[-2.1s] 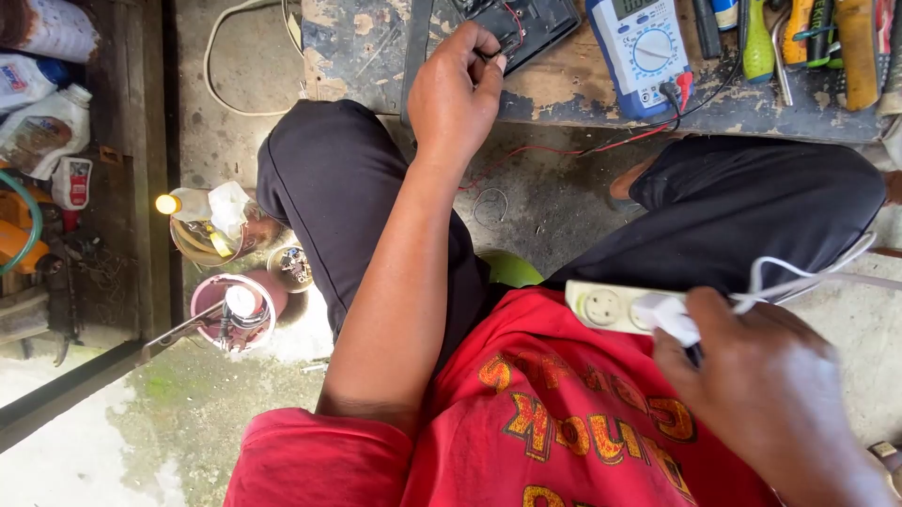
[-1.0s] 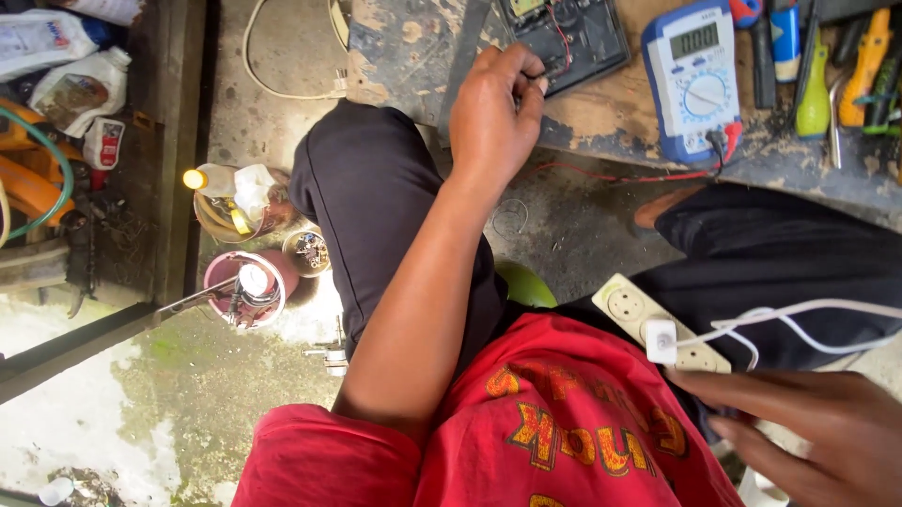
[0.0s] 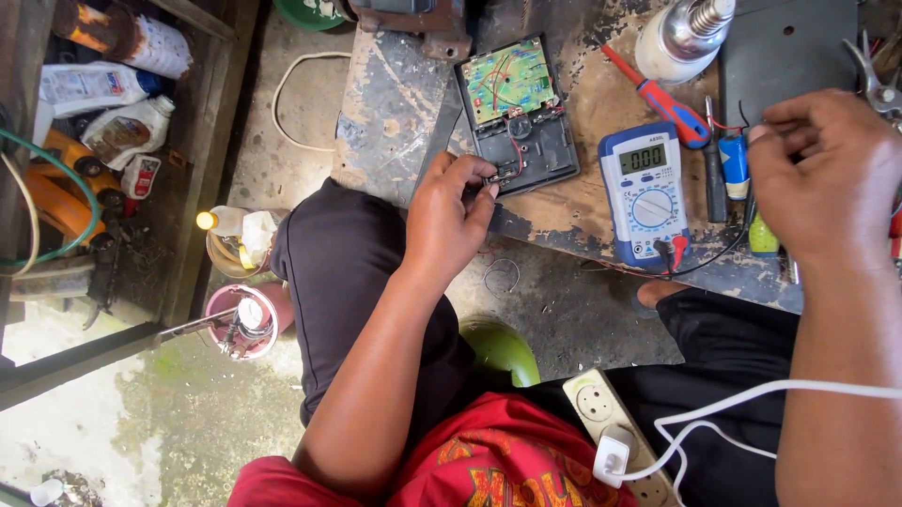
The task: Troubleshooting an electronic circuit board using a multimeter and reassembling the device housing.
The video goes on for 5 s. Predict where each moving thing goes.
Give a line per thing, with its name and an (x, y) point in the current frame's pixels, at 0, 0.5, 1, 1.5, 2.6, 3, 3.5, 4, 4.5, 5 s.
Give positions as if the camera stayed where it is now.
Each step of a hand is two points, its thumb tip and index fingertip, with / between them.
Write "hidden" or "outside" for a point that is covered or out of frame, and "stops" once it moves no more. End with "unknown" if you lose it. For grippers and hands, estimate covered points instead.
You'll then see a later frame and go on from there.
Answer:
black device housing with green circuit board: (517, 117) (519, 122) (519, 122) (518, 129) (523, 139) (524, 141) (520, 140) stops
left hand: (487, 195)/(489, 178) (459, 181)/(460, 153) (448, 135)/(445, 109) (449, 127)/(438, 84) (456, 109)/(446, 62) (454, 108)/(449, 68) (455, 108)/(451, 73) (454, 110)/(453, 79) stops
right hand: (767, 135)/(767, 127) (668, 182)/(663, 161) (566, 206)/(558, 168) (559, 198)/(553, 176) (558, 207)/(561, 198) stops

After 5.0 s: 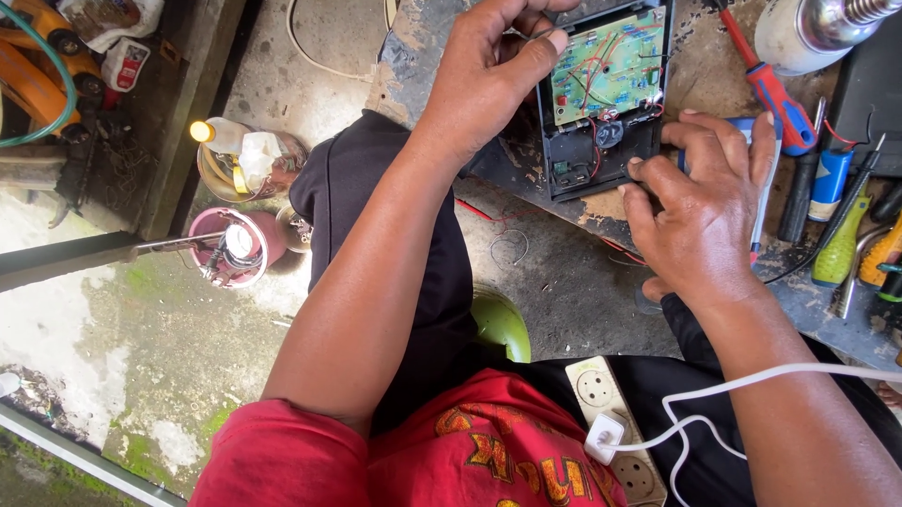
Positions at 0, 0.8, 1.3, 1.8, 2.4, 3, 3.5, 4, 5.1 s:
left hand: (558, 42)/(573, 6) (561, 48)/(561, 39) (558, 44)/(549, 43) (549, 52)/(545, 25) (553, 36)/(546, 30) (554, 31)/(550, 28) (561, 38)/(549, 32) (558, 36)/(555, 35) (538, 42)/(530, 40)

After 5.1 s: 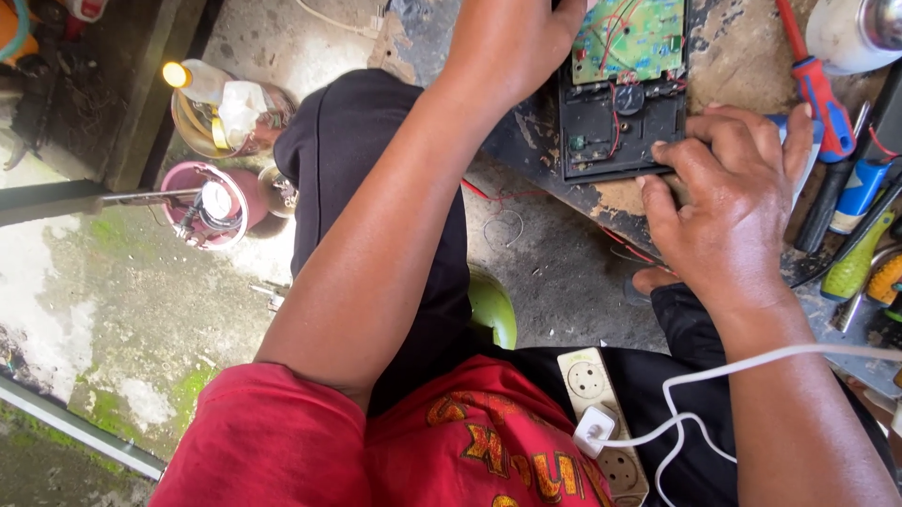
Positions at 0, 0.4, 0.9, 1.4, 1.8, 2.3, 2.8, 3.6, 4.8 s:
left hand: outside (571, 44)/(549, 16) (570, 46)/(549, 23) (569, 80)/(557, 28) (558, 85)/(550, 45) (552, 72)/(539, 66) (558, 94)/(561, 84) (566, 81)/(573, 83) (556, 91)/(554, 85)

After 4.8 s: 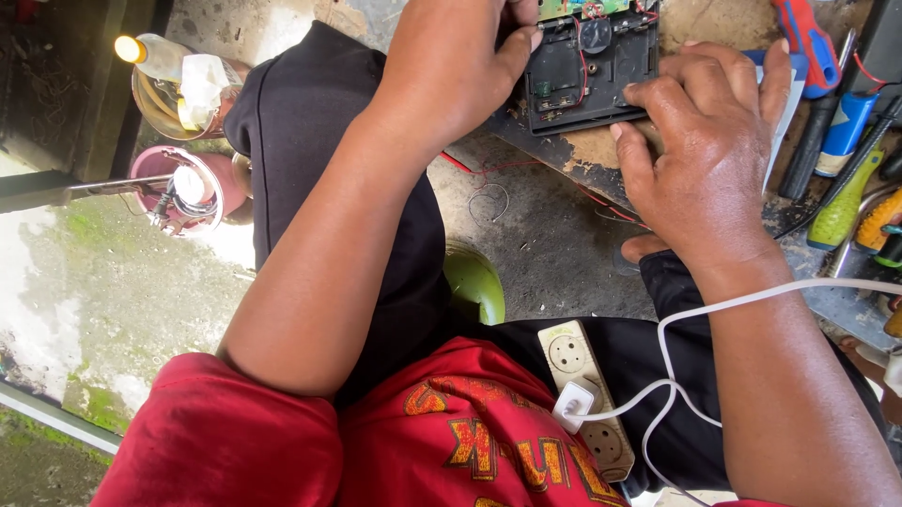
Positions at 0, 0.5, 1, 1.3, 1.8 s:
left hand: (524, 35)/(520, 27) (524, 34)/(531, 10) (537, 29)/(532, 18) (538, 20)/(533, 28) (555, 29)/(551, 21)

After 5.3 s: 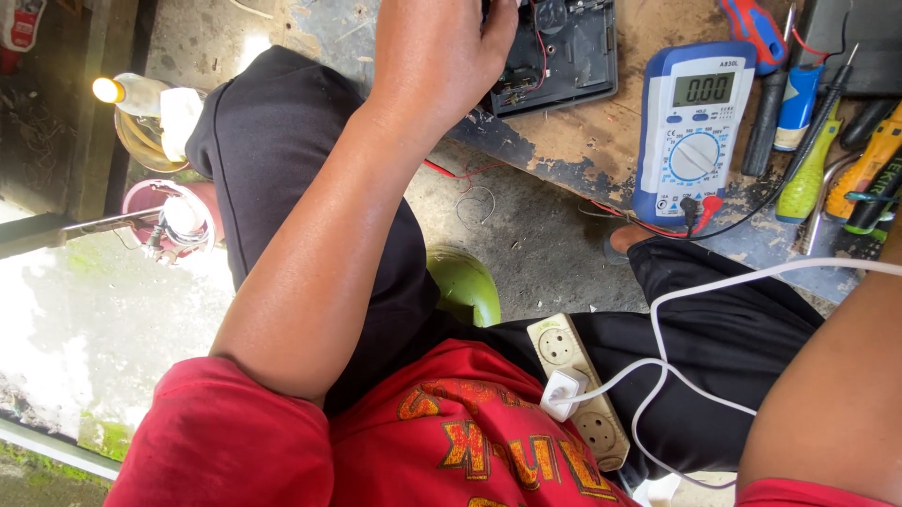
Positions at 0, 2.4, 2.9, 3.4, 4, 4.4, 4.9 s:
black device housing with green circuit board: (557, 35) (556, 39) (543, 31) (486, 67) (483, 76) (486, 79) (491, 81)
dark gray plastic back cover: (853, 42) hidden hidden (577, 39) (541, 41) (542, 44) (548, 46)
left hand: outside (505, 7)/(505, 9) outside/(495, 11) outside/(484, 14) outside/(473, 18) outside/(479, 11) outside

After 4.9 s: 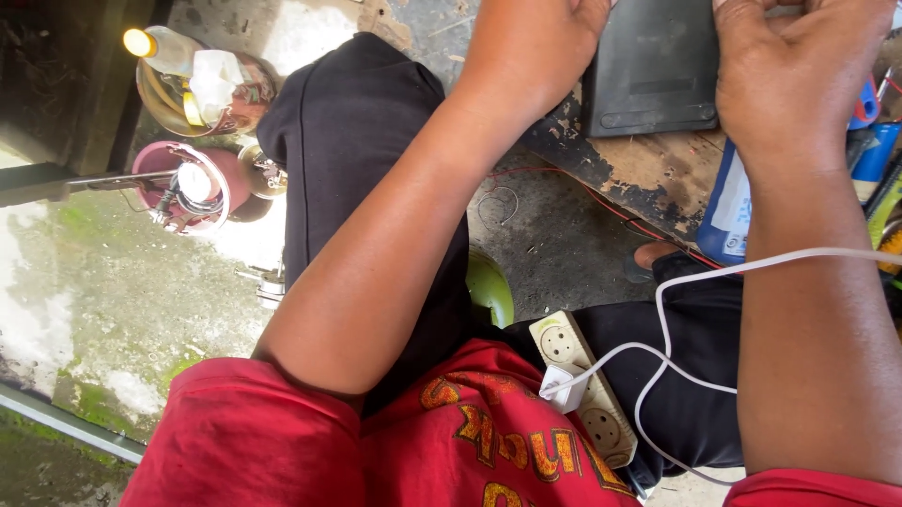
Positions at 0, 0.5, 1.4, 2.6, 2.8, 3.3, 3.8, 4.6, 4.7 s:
black device housing with green circuit board: (588, 87) (591, 89) (588, 100) (590, 105) (595, 87) (610, 65) (611, 63) (658, 51) (657, 50)
dark gray plastic back cover: (655, 61) (659, 61) (660, 62) (672, 54) (655, 55) (666, 57) (662, 57) (734, 47) (735, 45)
left hand: outside outside/(601, 12) outside/(605, 20) (604, 4)/(600, 13) outside/(599, 16) outside/(591, 7) outside/(590, 2) outside outside
right hand: outside outside outside/(748, 3) (646, 59)/outside (576, 105)/outside (627, 109)/outside (625, 101)/outside (724, 117)/outside (728, 116)/outside

